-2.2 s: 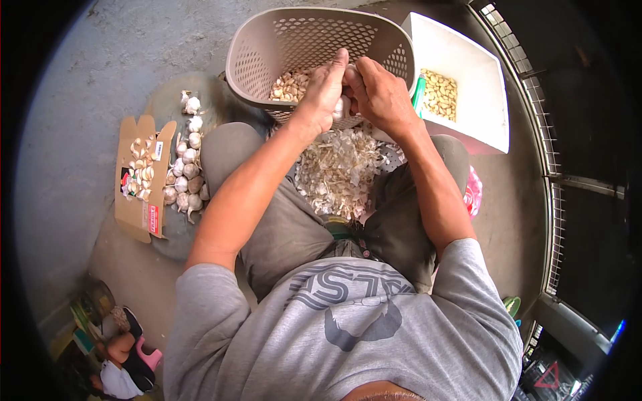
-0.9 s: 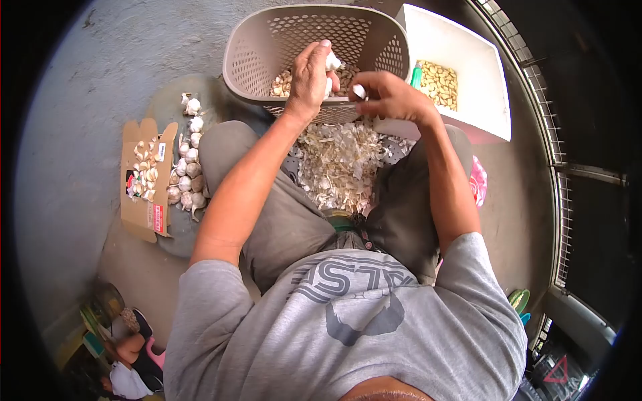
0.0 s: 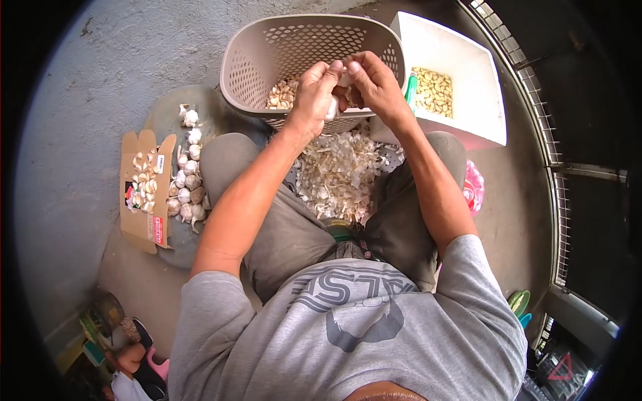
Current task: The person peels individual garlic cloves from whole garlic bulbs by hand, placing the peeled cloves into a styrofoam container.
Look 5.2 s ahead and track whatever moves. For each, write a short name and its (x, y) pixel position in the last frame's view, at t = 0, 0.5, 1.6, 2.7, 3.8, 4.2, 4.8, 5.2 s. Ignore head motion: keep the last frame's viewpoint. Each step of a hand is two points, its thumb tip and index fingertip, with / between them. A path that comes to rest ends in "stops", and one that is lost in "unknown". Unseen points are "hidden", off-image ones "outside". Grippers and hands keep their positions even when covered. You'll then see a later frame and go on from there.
garlic bulb with loose skin: (344, 77) (377, 85) (357, 103) (345, 114) (348, 235) (351, 228) (368, 205) (379, 199)
whole white garlic bulb: (331, 107) (338, 125) (337, 134) (331, 138) (335, 257) (334, 249) (323, 195) (329, 209)
left hand: (337, 60)/(346, 73) (371, 106)/(373, 110) (348, 90)/(351, 101) (340, 96)/(347, 103) (339, 222)/(345, 228) (341, 212)/(349, 215) (335, 153)/(339, 154) (376, 194)/(372, 176)
right hand: (348, 65)/(349, 73) (378, 61)/(374, 82) (347, 108)/(357, 101) (343, 128)/(356, 117) (341, 245)/(354, 233) (348, 238)/(352, 227) (379, 203)/(367, 197) (393, 195)/(376, 186)

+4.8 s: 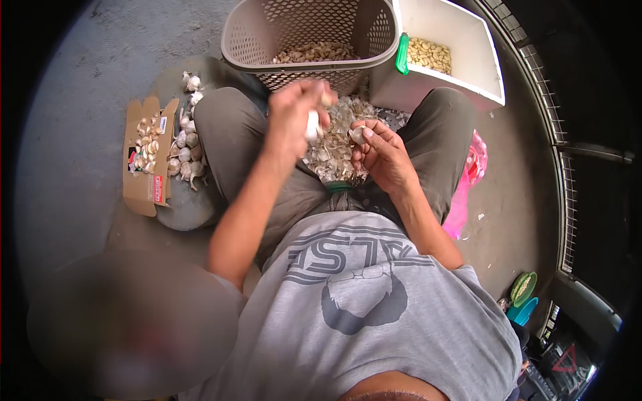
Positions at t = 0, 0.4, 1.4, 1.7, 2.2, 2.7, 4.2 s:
garlic bulb with loose skin: (358, 134) (368, 128) (336, 149) (342, 136) (341, 136) (341, 135) (349, 150)
whole white garlic bulb: (312, 125) (319, 142) (335, 177) (328, 160) (329, 164) (334, 168) hidden
left hand: (322, 83)/(327, 87) (364, 122)/(361, 109) (339, 141)/(342, 136) (328, 118)/(338, 122) (333, 123)/(341, 132) (329, 124)/(341, 134) (340, 127)/(346, 154)
right hand: (368, 131)/(357, 128) (382, 121)/(365, 117) (334, 158)/(344, 150) (345, 138)/(345, 128) (342, 140)/(345, 134) (340, 137)/(348, 135) (346, 131)/(354, 141)

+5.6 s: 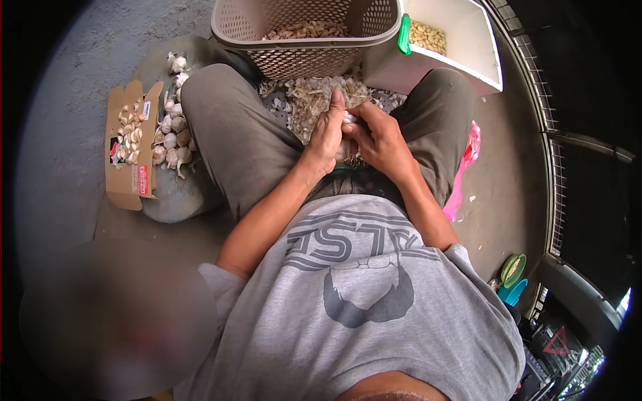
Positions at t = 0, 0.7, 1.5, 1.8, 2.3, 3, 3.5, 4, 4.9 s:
garlic bulb with loose skin: (349, 118) (353, 128) (359, 128) (358, 113) (349, 119) (335, 110) (336, 112) (336, 113) (350, 112)
left hand: (330, 91)/(357, 124) (342, 103)/(350, 132) (354, 109)/(358, 133) (349, 93)/(368, 115) (344, 95)/(355, 118) (313, 84)/(346, 111) (315, 101)/(336, 110) (308, 81)/(346, 104) (334, 94)/(355, 116)
right hand: (344, 125)/(351, 120) (351, 115)/(357, 123) (356, 109)/(362, 121) (367, 102)/(357, 105) (365, 111)/(361, 107) (338, 119)/(337, 104) (330, 124)/(334, 114) (337, 109)/(339, 106) (351, 95)/(349, 101)

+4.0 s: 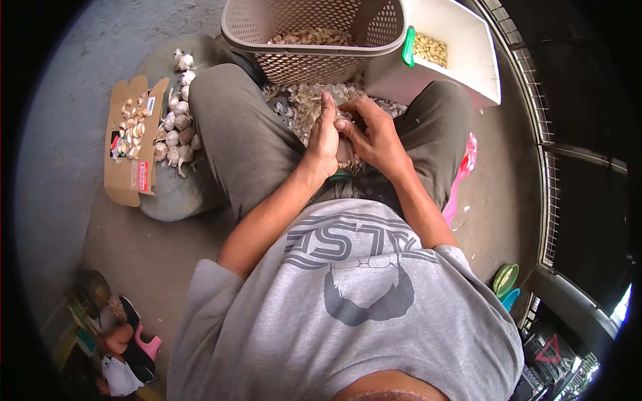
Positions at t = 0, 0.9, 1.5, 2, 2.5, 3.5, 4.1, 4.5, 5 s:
garlic bulb with loose skin: (342, 120) (355, 120) (346, 117) (356, 111) (354, 111) (355, 122) (363, 99) (358, 18) (381, 4)
whole white garlic bulb: (343, 150) (346, 155) (342, 156) (340, 150) (337, 144) (340, 149) (337, 79) (334, 33) hidden
left hand: (317, 88)/(352, 112) (341, 102)/(360, 123) (328, 99)/(355, 125) (347, 104)/(355, 117) (351, 106)/(353, 107) (352, 117)/(355, 119) (363, 94)/(360, 96) (365, 11)/(358, 13) (355, 7)/(354, 7)
right hand: (343, 116)/(346, 113) (357, 103)/(355, 109) (345, 117)/(347, 118) (354, 112)/(346, 106) (353, 117)/(349, 94) (349, 130)/(362, 124) (358, 105)/(374, 101) (357, 31)/(372, 27) (379, 4)/(385, 2)

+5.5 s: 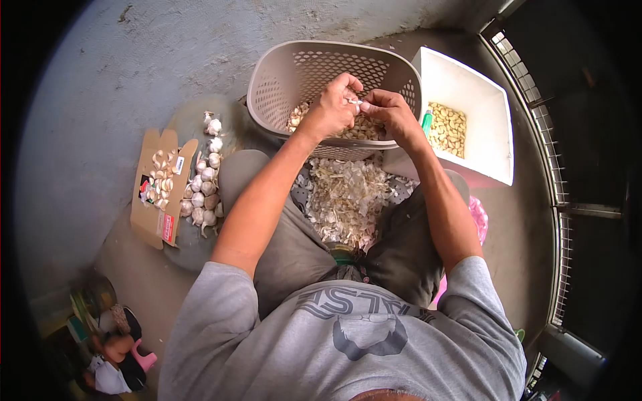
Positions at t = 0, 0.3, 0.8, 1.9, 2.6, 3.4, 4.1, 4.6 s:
garlic bulb with loose skin: (357, 104) (361, 97) (360, 99) hidden (368, 99) (378, 105) (381, 109) (377, 97)
left hand: (365, 106)/(361, 90) (362, 100)/(362, 88) (356, 96)/(359, 90) (354, 70)/(357, 90) (364, 90)/(365, 95) (372, 96)/(367, 101) (381, 98)/(378, 101) (371, 95)/(369, 101)
right hand: (360, 103)/(363, 110) (362, 95)/(364, 108) (361, 100)/(366, 107) (380, 85)/(378, 98) (377, 92)/(368, 96) (377, 106)/(377, 101) (383, 105)/(380, 103) (379, 96)/(376, 90)

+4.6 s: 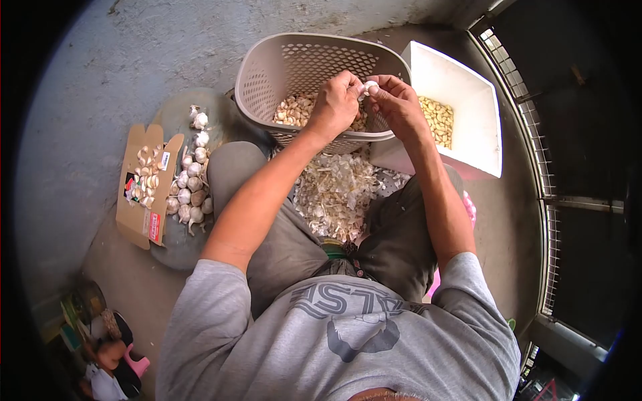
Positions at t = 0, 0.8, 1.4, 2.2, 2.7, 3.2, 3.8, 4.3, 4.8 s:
garlic bulb with loose skin: (369, 88) (365, 94) (353, 84) (355, 85) (351, 90) (358, 82) (359, 84) (373, 78) (355, 84)
left hand: (364, 86)/(361, 92) (363, 85)/(368, 97) (348, 71)/(354, 81) (354, 73)/(361, 88) (350, 79)/(356, 92) (357, 75)/(362, 89) (358, 78)/(365, 90) (369, 75)/(371, 83) (357, 72)/(364, 77)
right hand: (372, 87)/(368, 81) (367, 95)/(365, 92) (374, 93)/(372, 81) (356, 84)/(361, 90) (350, 92)/(354, 99) (362, 81)/(359, 89) (363, 78)/(364, 85) (377, 62)/(371, 74) (378, 113)/(375, 107)

